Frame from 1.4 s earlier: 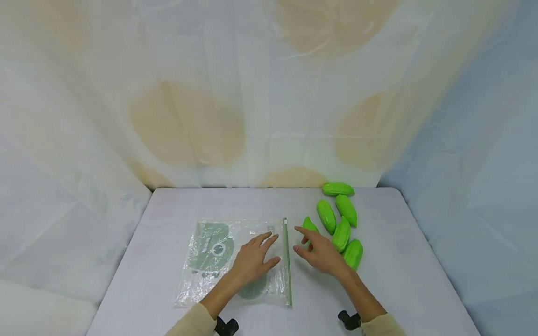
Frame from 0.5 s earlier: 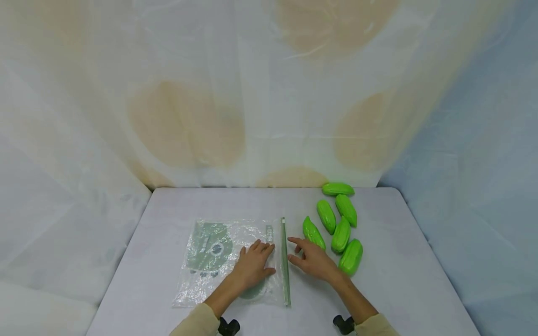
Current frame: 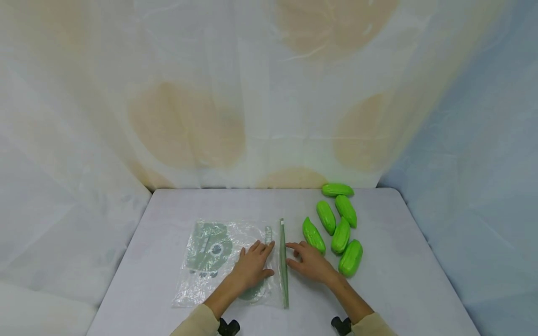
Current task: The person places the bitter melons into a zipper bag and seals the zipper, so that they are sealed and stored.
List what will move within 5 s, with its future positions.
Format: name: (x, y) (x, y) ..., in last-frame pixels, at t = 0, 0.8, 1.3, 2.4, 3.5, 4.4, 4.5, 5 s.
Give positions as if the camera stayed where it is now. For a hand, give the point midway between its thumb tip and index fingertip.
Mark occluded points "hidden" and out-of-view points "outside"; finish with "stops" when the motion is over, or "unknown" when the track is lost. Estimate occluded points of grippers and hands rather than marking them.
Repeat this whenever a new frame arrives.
left hand: (276, 257) (280, 253) (280, 253) (276, 256) (266, 248) (247, 245) (247, 245) (258, 252)

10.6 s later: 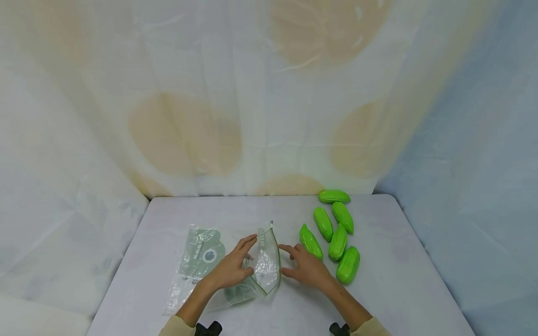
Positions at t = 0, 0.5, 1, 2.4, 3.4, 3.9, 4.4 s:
right hand: (280, 258) (290, 248) (303, 240) (306, 243) stops

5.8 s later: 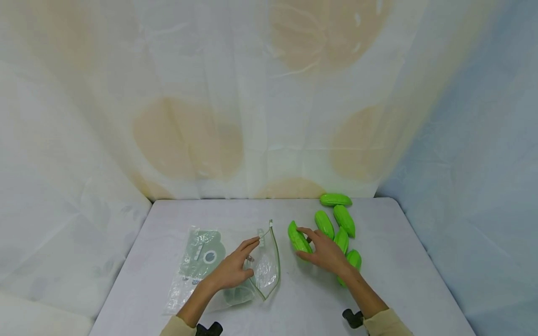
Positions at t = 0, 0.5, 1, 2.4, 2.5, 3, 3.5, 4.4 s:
green bitter melon: (299, 240) (294, 243) (289, 245) (278, 253) (277, 254) (275, 258) (273, 264) (271, 268)
right hand: (298, 242) (292, 245) (287, 248) (278, 256) (277, 257) (273, 260) (272, 264) (271, 268)

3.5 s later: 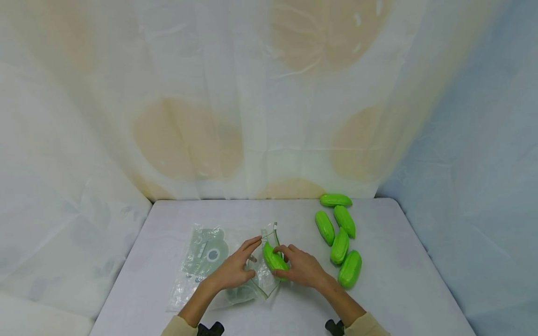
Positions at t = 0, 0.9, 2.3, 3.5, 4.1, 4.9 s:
green bitter melon: (276, 261) (274, 265) (271, 270) (267, 273) stops

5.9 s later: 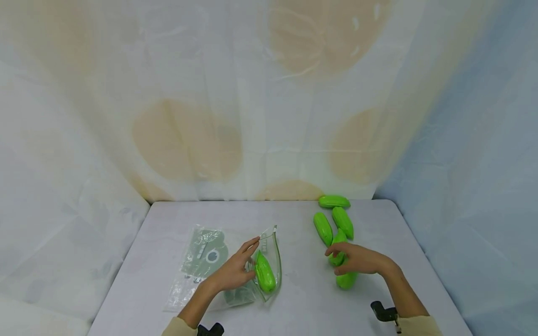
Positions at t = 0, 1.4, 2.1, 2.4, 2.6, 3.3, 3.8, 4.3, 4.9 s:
green bitter melon: (347, 275) (348, 272) (345, 274) (344, 274) (344, 274) (344, 273) (342, 272) (340, 268) (332, 262)
right hand: (330, 264) (349, 271) (351, 275) (349, 273) (349, 273) (349, 272) (346, 271) (343, 267) (336, 261)

